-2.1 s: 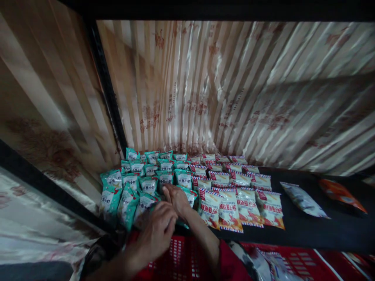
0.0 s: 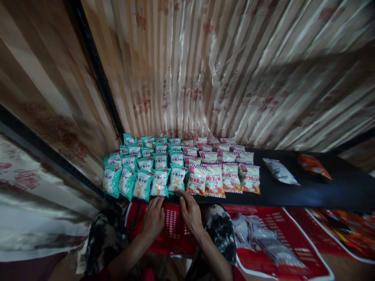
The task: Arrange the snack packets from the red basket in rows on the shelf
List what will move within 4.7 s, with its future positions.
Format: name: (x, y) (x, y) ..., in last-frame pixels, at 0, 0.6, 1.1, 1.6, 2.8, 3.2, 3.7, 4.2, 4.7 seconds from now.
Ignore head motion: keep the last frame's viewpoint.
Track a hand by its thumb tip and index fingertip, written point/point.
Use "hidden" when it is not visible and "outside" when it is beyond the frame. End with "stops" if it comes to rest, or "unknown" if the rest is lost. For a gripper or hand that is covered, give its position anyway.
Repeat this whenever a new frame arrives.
left hand: (159, 208)/(164, 198) (160, 208)/(165, 198) (160, 207)/(164, 197) (160, 206)/(164, 197) (142, 208)/(146, 196) (143, 208)/(146, 196) (145, 210)/(149, 200) (161, 199)/(169, 193) (169, 173)/(175, 172)
right hand: (182, 198)/(178, 191) (179, 186)/(180, 176) (176, 182)/(178, 173) (177, 183)/(178, 173) stops

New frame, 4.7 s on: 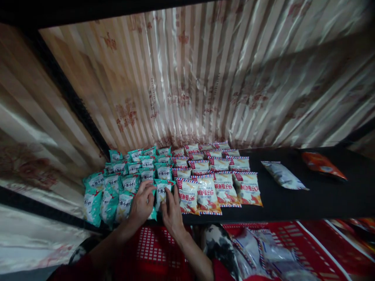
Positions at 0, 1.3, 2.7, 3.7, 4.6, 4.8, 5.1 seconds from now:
left hand: (150, 191)/(157, 189) (159, 164)/(161, 166) (174, 164)/(171, 167) (175, 164)/(176, 164) unknown

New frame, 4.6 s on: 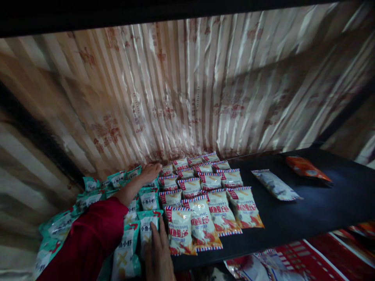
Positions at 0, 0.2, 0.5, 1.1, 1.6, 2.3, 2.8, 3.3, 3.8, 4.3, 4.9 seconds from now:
right hand: (151, 244)/(152, 224) (151, 244)/(152, 223) (151, 245)/(152, 224) (151, 244)/(152, 224) (151, 244)/(152, 224) (152, 249)/(153, 226) (181, 263)/(184, 237) (184, 258)/(184, 235) (183, 256)/(184, 233) (182, 251)/(181, 231) (179, 245)/(181, 225)

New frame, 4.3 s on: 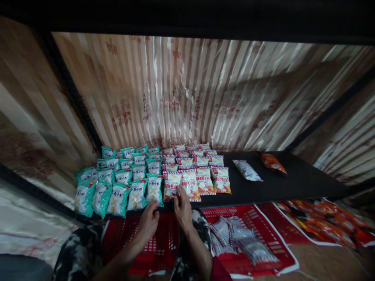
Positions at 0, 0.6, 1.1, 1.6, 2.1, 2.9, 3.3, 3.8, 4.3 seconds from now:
left hand: (155, 213)/(160, 205) (156, 200)/(160, 197) (167, 164)/(171, 165) (167, 163)/(168, 168) (165, 165)/(166, 169) unknown

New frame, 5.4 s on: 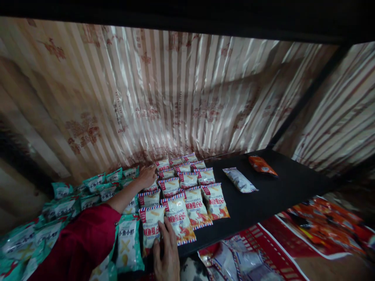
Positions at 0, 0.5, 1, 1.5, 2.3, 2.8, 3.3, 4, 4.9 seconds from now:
left hand: (155, 175)/(157, 169) (160, 216)/(169, 213) (147, 235)/(157, 230) (157, 218)/(164, 216) (165, 200)/(170, 200) (165, 200)/(170, 199) (161, 188)/(167, 184) (161, 186)/(166, 186) (160, 183)/(164, 185)
right hand: (159, 241)/(160, 224) (162, 243)/(163, 225) (184, 235)/(187, 219) (175, 230)/(182, 215) stops

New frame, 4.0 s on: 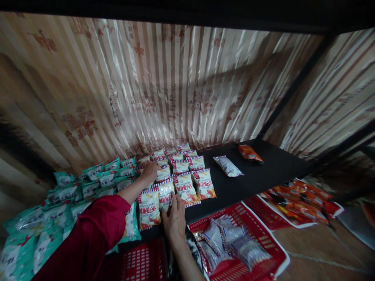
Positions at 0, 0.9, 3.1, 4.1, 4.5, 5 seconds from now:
left hand: (156, 172)/(160, 173) (155, 169)/(159, 171) (164, 167)/(169, 169) (160, 160)/(168, 153) (162, 159)/(169, 155) (160, 162)/(167, 156)

